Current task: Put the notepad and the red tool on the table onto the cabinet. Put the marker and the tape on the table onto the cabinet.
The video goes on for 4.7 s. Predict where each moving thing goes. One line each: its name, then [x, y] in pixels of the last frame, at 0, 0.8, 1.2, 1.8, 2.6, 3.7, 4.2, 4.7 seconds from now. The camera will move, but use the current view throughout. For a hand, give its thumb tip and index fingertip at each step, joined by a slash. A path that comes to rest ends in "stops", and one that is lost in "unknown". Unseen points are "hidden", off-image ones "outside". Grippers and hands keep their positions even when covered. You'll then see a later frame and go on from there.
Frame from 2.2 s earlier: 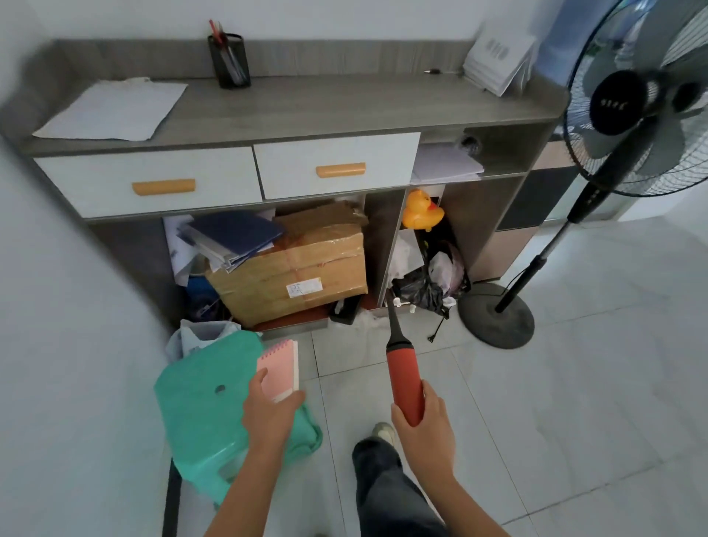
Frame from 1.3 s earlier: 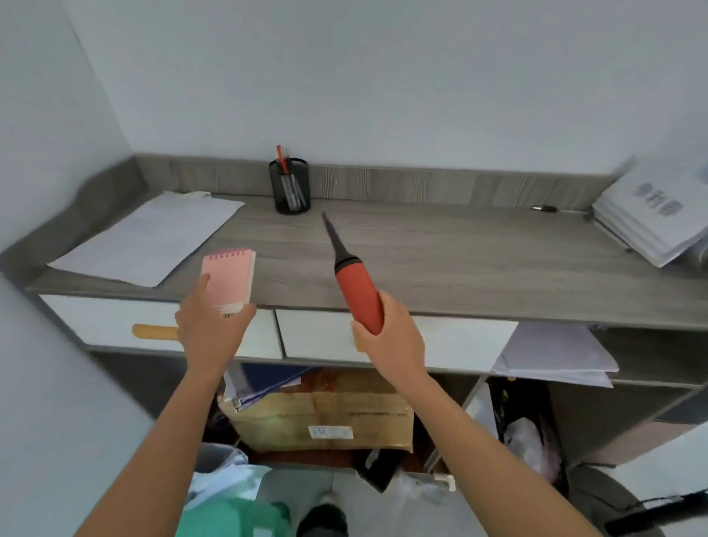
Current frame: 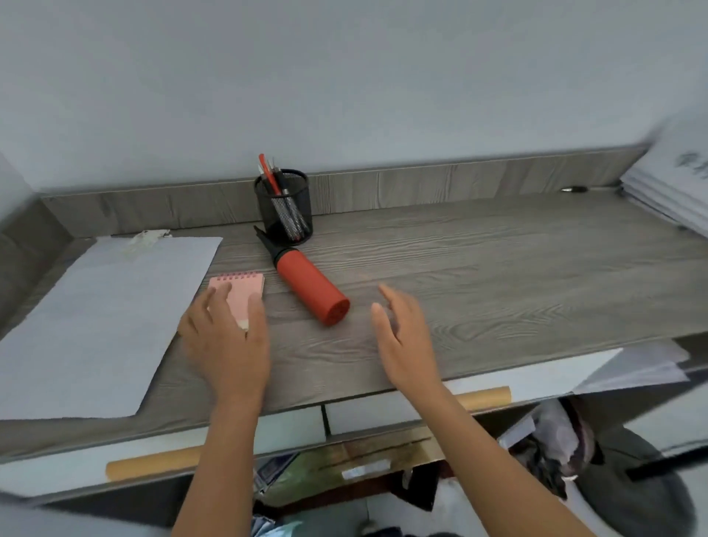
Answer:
left hand: [258, 295]/[232, 286] outside unknown
right hand: [369, 302]/[374, 280] outside unknown

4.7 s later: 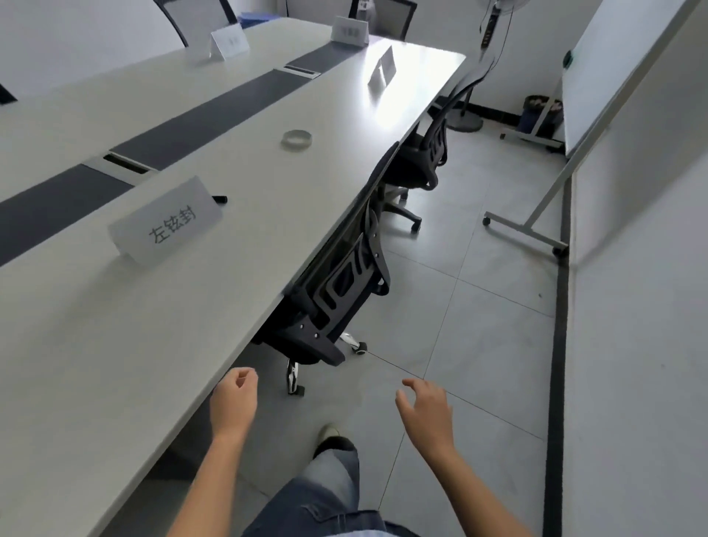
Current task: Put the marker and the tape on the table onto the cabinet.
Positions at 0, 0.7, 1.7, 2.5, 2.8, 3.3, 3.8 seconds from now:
white marker with black cap: [217, 199] [217, 199] [217, 199] [244, 182] [235, 190] [268, 340] outside
white tape roll: [297, 140] [297, 140] [297, 140] [300, 149] [295, 150] [235, 216] [343, 447]
left hand: [250, 373]/[258, 375] [267, 194]/[259, 193] [239, 197]/[228, 200] [263, 198]/[246, 189] [267, 202]/[239, 193] [298, 329]/[277, 335] outside
right hand: [400, 387]/[402, 377] [420, 143]/[422, 137] [309, 155]/[299, 138] [313, 152]/[310, 155] [313, 159]/[311, 153] [272, 226]/[271, 212] [389, 446]/[387, 435]

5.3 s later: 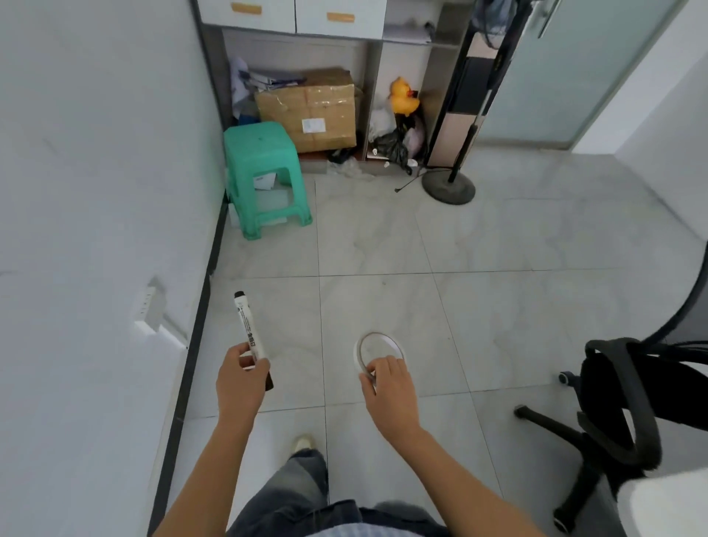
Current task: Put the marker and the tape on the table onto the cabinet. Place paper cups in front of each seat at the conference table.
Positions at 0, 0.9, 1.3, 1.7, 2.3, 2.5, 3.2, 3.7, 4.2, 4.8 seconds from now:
white marker with black cap: [252, 338] [297, 176] [303, 136] [287, 72] [300, 45] [313, 7] outside outside outside hidden
white tape roll: [379, 355] [384, 171] [372, 137] [351, 85] [350, 49] [363, 19] outside outside outside hidden
left hand: [264, 356]/[253, 342] [302, 194]/[297, 189] [306, 151]/[300, 149] [291, 87]/[286, 86] [303, 58]/[299, 58] [316, 21]/[313, 20] outside outside outside [371, 57]/[376, 72]
right hand: [363, 371]/[369, 374] [370, 194]/[374, 190] [360, 163]/[364, 155] [340, 111]/[343, 102] [344, 69]/[346, 64] [359, 34]/[360, 39] outside outside outside/[365, 2] [368, 81]/[376, 92]

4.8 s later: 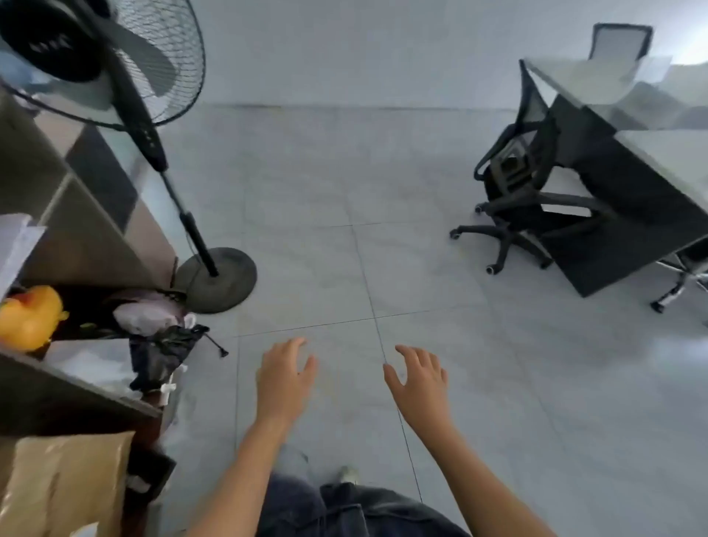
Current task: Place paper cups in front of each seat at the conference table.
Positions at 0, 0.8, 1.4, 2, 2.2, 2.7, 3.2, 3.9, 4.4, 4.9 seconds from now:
stack of white paper cups: hidden outside outside outside outside outside outside outside [704, 131] [660, 117]
left hand: [315, 351]/[304, 344] [571, 288]/[574, 293] [652, 269]/[647, 272] outside outside outside outside outside outside [669, 121]/[664, 98]
right hand: [384, 363]/[396, 347] [645, 364]/[626, 375] outside outside outside outside outside outside outside outside

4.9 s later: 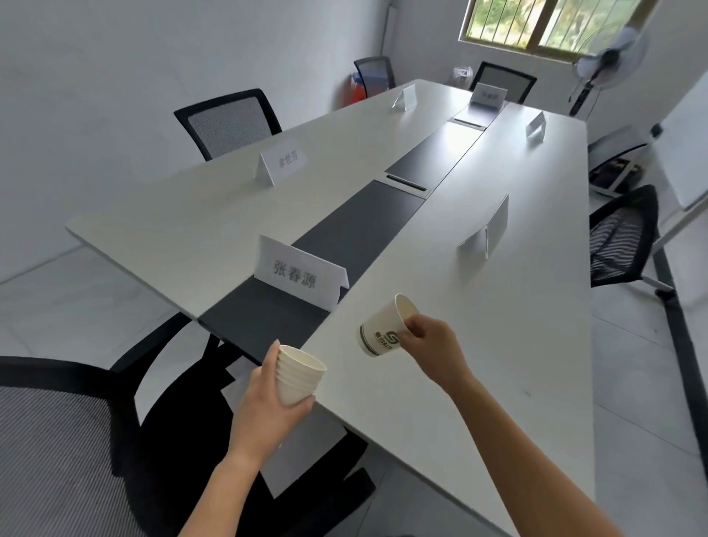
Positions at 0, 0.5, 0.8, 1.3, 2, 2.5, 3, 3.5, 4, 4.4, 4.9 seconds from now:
stack of white paper cups: [297, 379] [288, 377] [325, 381] [471, 445] outside outside outside outside [707, 319] [625, 249] [604, 242]
white paper cup with logo: [387, 327] [379, 339] [370, 339] stops
white paper cup with logo: hidden hidden hidden hidden hidden outside outside outside outside [676, 205] [574, 217]
left hand: [315, 394]/[276, 336] [306, 394]/[273, 342] [341, 402]/[313, 344] [483, 482]/[476, 404] outside outside outside outside outside/[697, 302] [645, 246]/[611, 239] [618, 240]/[593, 236]
right hand: [404, 334]/[406, 345] [387, 384]/[385, 374] [368, 383]/[372, 371] [494, 461]/[481, 455] outside outside outside outside outside [698, 202]/[697, 189] [588, 213]/[576, 197]

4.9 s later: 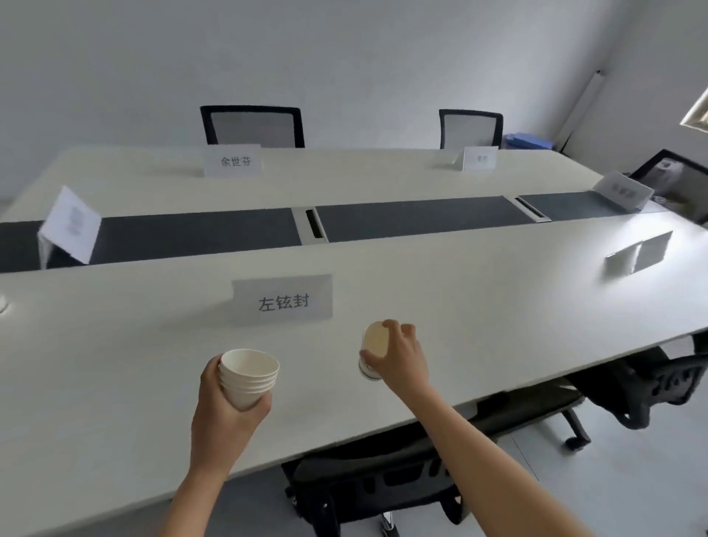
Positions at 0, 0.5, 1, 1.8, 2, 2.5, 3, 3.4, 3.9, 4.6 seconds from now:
stack of white paper cups: [248, 380] [247, 388] [335, 351] [641, 509] outside outside outside outside outside outside
white paper cup with logo: [375, 350] [359, 345] [363, 343] [363, 343] [363, 343] hidden hidden hidden hidden hidden
left hand: [278, 395]/[231, 357] [275, 399]/[224, 368] [350, 377]/[325, 318] outside/[648, 461] outside outside outside outside outside outside
right hand: [361, 347]/[384, 321] [354, 357]/[365, 321] [359, 360]/[346, 358] outside outside outside outside outside outside outside

